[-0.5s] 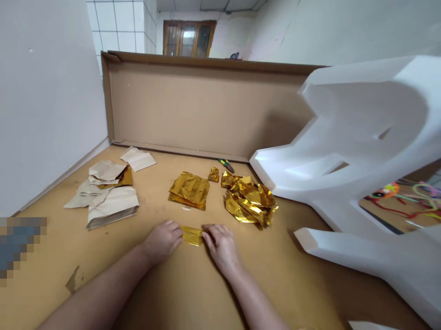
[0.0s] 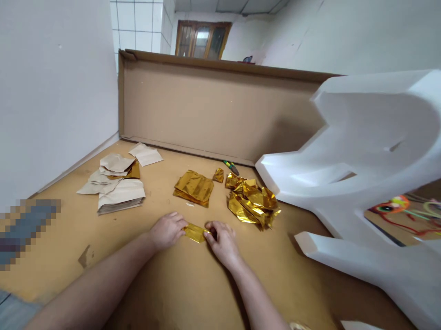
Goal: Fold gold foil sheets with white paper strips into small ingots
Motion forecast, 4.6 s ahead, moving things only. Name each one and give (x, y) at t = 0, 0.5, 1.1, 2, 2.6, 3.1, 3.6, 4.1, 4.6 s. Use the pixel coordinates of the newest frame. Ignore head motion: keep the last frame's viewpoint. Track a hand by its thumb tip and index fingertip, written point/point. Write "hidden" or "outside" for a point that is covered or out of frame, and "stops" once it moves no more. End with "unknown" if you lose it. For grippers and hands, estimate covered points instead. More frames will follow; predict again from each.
folded gold foil sheet with white backing: (194, 232) (194, 234) (193, 229) (190, 228) (192, 226) (185, 223) (189, 224) stops
left hand: (183, 230)/(185, 229) (183, 230)/(184, 233) (183, 223)/(183, 226) (180, 218)/(181, 222) (180, 229)/(178, 233) (177, 225)/(180, 226) (197, 255)/(191, 220) (184, 234)/(186, 220) (180, 227)/(186, 221)
right hand: (206, 231)/(204, 230) (204, 236)/(206, 238) (203, 233)/(199, 230) (205, 227)/(204, 234) (209, 230)/(202, 233) (181, 242)/(185, 220) (183, 242)/(187, 221) (200, 236)/(198, 223) (204, 229)/(198, 229)

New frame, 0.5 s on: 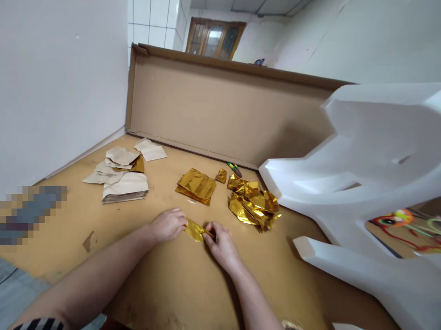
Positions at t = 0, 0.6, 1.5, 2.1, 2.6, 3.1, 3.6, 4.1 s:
folded gold foil sheet with white backing: (195, 230) (194, 225) (192, 224) (193, 222) (187, 219) (190, 220) stops
left hand: (184, 226)/(185, 229) (185, 218)/(185, 222) (182, 214)/(183, 218) (181, 224)/(179, 229) (179, 221)/(181, 221) (196, 250)/(192, 217) (185, 229)/(188, 217) (181, 222)/(188, 217)
right hand: (204, 233)/(206, 235) (204, 230)/(200, 227) (206, 224)/(205, 231) (210, 228)/(202, 230) (181, 237)/(187, 217) (184, 237)/(188, 218) (200, 233)/(199, 220) (205, 226)/(199, 226)

